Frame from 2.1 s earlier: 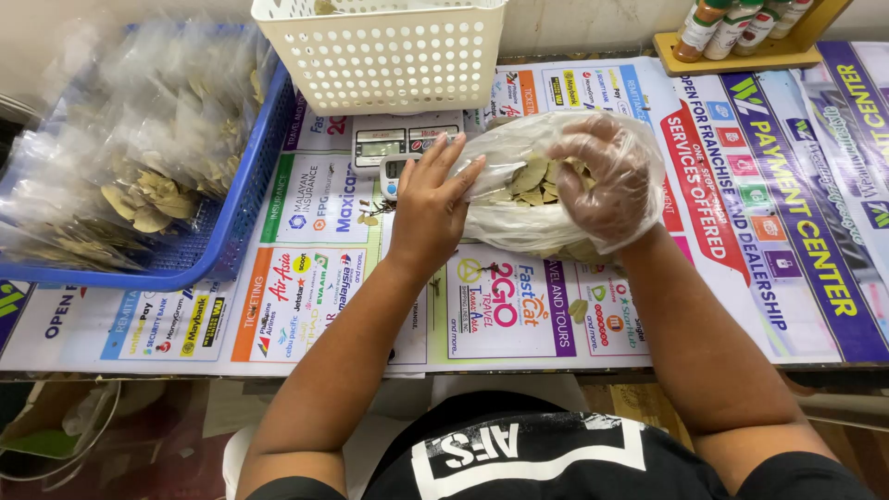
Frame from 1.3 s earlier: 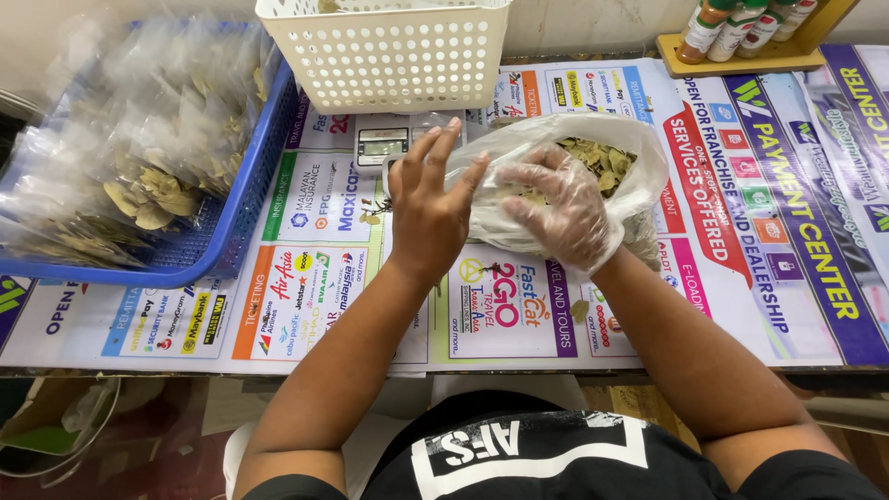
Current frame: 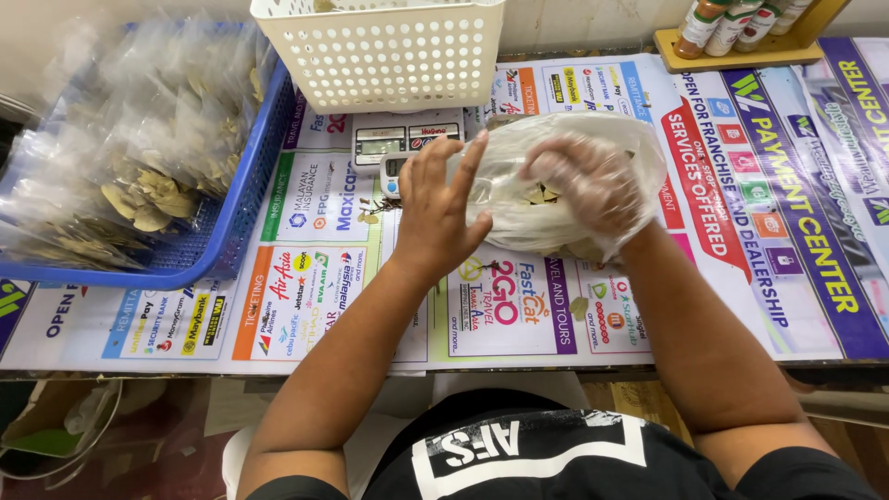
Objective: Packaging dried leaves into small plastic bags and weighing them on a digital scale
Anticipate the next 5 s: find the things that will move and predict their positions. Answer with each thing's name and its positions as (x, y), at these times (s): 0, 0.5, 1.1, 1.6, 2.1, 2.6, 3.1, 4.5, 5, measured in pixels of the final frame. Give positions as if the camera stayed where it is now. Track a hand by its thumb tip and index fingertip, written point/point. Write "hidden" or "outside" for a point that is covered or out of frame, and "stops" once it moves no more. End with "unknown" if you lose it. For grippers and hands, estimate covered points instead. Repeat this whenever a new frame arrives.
small clear plastic bag: (500, 181) (476, 169) (465, 159) (473, 160) (474, 164) (497, 177) (508, 181) (503, 176) (497, 178)
large white plastic bag of dried leaves: (564, 183) (564, 183) (544, 160) (553, 163) (556, 169) (562, 172) (561, 177) (557, 176) (565, 179)
left hand: (481, 213)/(483, 136) (487, 201)/(458, 137) (480, 186)/(449, 133) (487, 182)/(460, 137) (487, 193)/(464, 148) (505, 209)/(481, 152) (510, 218)/(482, 148) (506, 213)/(477, 144) (504, 222)/(475, 141)
right hand: (532, 159)/(519, 163) (539, 158)/(528, 149) (497, 172)/(496, 130) (478, 139)/(499, 139) (524, 152)/(540, 148) (546, 162)/(577, 146) (544, 178)/(556, 137) (559, 153)/(561, 139) (556, 146)/(561, 129)

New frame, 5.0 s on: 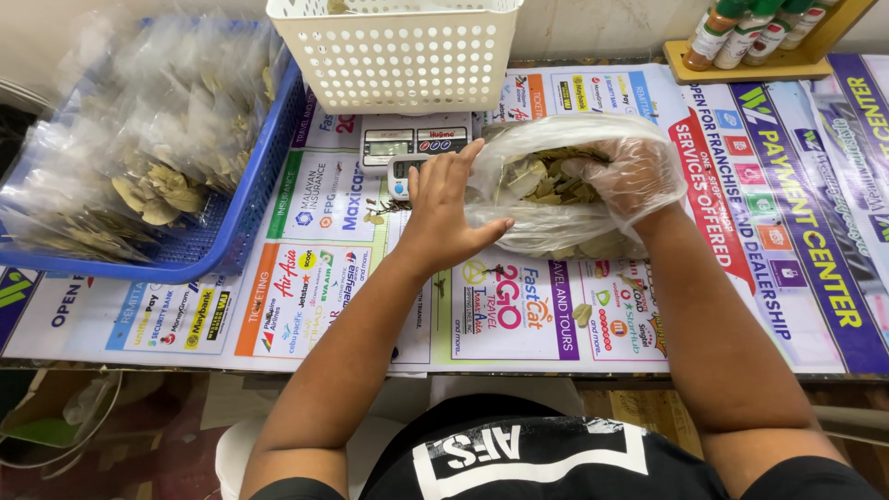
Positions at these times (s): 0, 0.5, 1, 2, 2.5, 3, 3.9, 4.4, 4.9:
small clear plastic bag: (503, 183) (517, 200) (524, 201) (527, 202) (524, 198) (518, 198) (511, 190) (513, 189) (515, 199)
large white plastic bag of dried leaves: (569, 186) (586, 177) stops
handful of dried leaves: (576, 161) (595, 146) (567, 176) (564, 169) (549, 169) (539, 173) hidden hidden hidden
left hand: (508, 227)/(481, 146) (523, 244)/(500, 153) (514, 241)/(507, 156) (519, 242)/(506, 152) (525, 240)/(497, 151) (519, 231)/(490, 145) (521, 216)/(448, 121) (478, 179)/(429, 120) (522, 249)/(490, 131)
right hand: (562, 153)/(567, 137) (579, 162)/(589, 139) (554, 191)/(548, 173) (553, 180)/(551, 159) (549, 164)/(550, 154) (535, 169)/(540, 163) (543, 187)/(535, 141) (545, 196)/(534, 135) (552, 210)/(519, 140)

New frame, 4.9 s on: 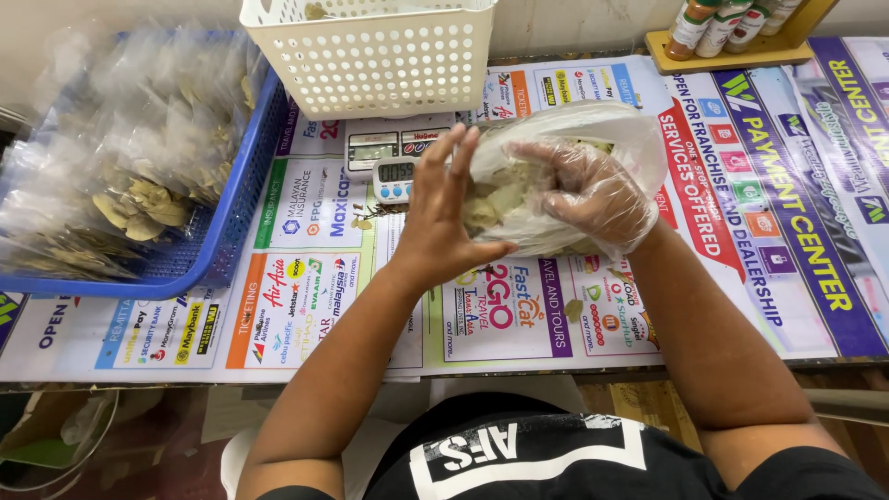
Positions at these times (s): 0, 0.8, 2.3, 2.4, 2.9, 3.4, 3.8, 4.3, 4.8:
handful of dried leaves: hidden hidden (521, 118) (520, 124) (533, 155) (536, 164) (523, 187) hidden hidden
left hand: (510, 247)/(471, 130) (506, 235)/(479, 143) (511, 226)/(463, 143) (513, 227)/(465, 144) (510, 237)/(473, 148) (506, 240)/(476, 152) (506, 239)/(488, 149) (487, 194)/(486, 165) (493, 194)/(492, 168)
right hand: (536, 206)/(501, 138) (524, 179)/(546, 157) (512, 132)/(531, 116) (514, 139)/(533, 123) (525, 173)/(536, 147) (532, 185)/(533, 161) (529, 176)/(511, 175) (550, 157)/(518, 123) (524, 209)/(520, 194)

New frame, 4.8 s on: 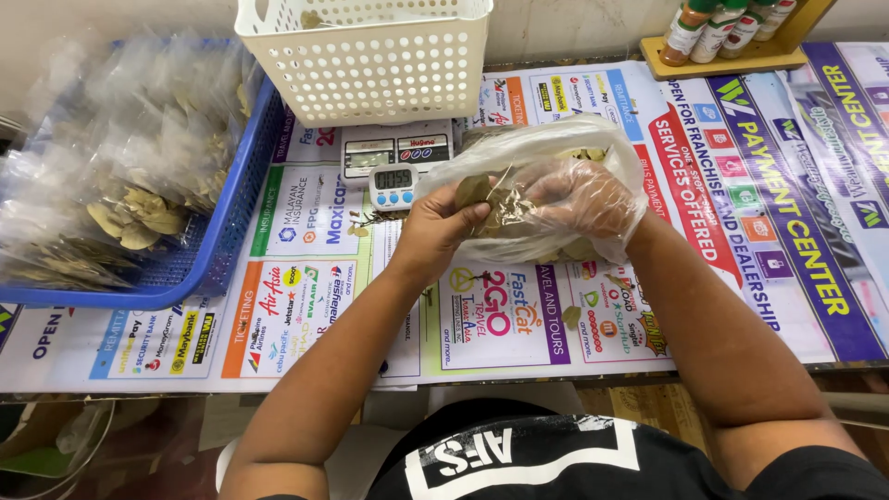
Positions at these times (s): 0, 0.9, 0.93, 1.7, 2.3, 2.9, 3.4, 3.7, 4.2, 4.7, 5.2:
small clear plastic bag: (497, 203) (492, 202) (492, 202) (499, 205) (494, 200) (462, 187) (478, 196) (485, 197) (491, 198) (480, 194) (477, 191)
handful of dried leaves: hidden hidden hidden hidden hidden hidden (574, 140) (546, 156) (531, 171) (574, 142) (529, 180)
left hand: (490, 205)/(490, 179) (476, 191)/(489, 186) (475, 191)/(488, 186) (502, 212)/(508, 201) (492, 199)/(500, 196) (454, 176)/(461, 170) (475, 189)/(480, 186) (479, 194)/(487, 193) (493, 213)/(493, 196) (484, 206)/(482, 191) (479, 203)/(477, 182)
right hand: (521, 219)/(518, 204) (521, 205)/(524, 187) (520, 207)/(521, 188) (530, 188)/(513, 159) (529, 172)/(525, 163) (545, 203)/(541, 190) (571, 135)/(585, 120) (545, 153)/(553, 141) (538, 170)/(546, 157) (574, 127)/(583, 121) (537, 175)/(535, 155)

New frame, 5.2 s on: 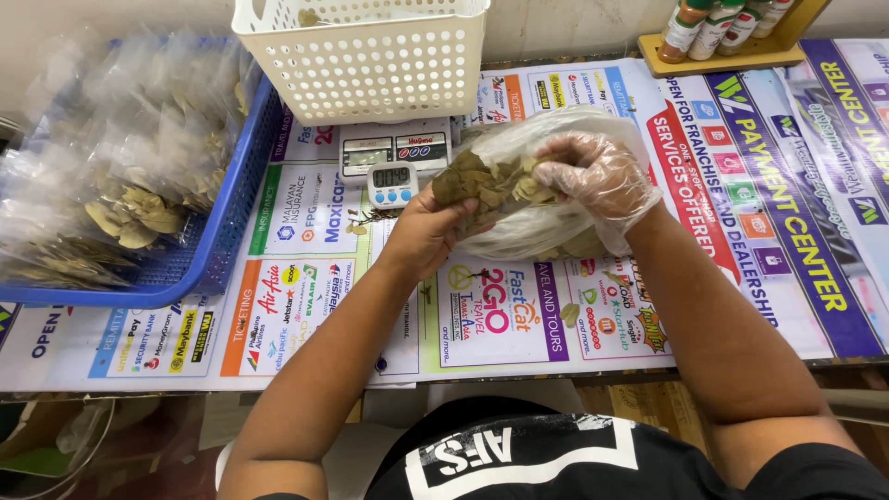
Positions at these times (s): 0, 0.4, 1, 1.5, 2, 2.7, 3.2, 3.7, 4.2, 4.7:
small clear plastic bag: (476, 189) (499, 204) (483, 189) (500, 204) (495, 199) (511, 204) (501, 213) (482, 215) (181, 110) (194, 115)
left hand: (478, 201)/(476, 179) (507, 222)/(506, 201) (476, 192)/(481, 179) (496, 210)/(498, 197) (490, 202)/(497, 191) (475, 199)/(481, 168) (507, 229)/(501, 204) (468, 210)/(431, 121) (164, 151)/(157, 93) (220, 164)/(230, 122)
right hand: (536, 173)/(534, 152) (548, 154)/(551, 138) (528, 172)/(522, 156) (525, 179)/(541, 154) (513, 180)/(512, 171) (547, 169)/(552, 154) (517, 192)/(516, 177) (533, 181)/(523, 170) (535, 175)/(521, 163) (536, 174)/(525, 167)

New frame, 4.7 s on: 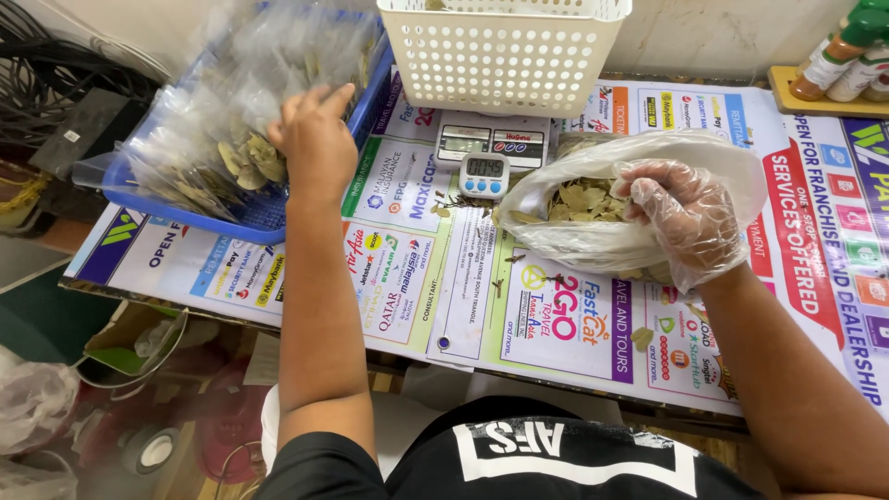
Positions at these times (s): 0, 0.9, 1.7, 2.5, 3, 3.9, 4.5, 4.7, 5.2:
small clear plastic bag: hidden hidden (540, 14) (591, 34) (607, 93) (592, 128) (591, 143) (588, 143) (563, 188)
large white plastic bag of dried leaves: (622, 201) (622, 201) (622, 201) (622, 201) (622, 201) (622, 201) (622, 201) (622, 201) (638, 180)
left hand: (333, 125)/(350, 88) (513, 1)/outside (505, 5)/outside (551, 40)/(552, 34) (543, 106)/(539, 104) (578, 116)/(579, 117) (581, 201)/(594, 90) (559, 201)/(551, 102) (558, 236)/(553, 153)
right hand: (637, 186)/(627, 177) (627, 196)/(619, 191) (618, 201)/(607, 183) (634, 196)/(625, 183) (693, 89)/(673, 95) (597, 156)/(594, 140) (616, 137)/(614, 139) (660, 120)/(644, 122) (653, 156)/(652, 148)

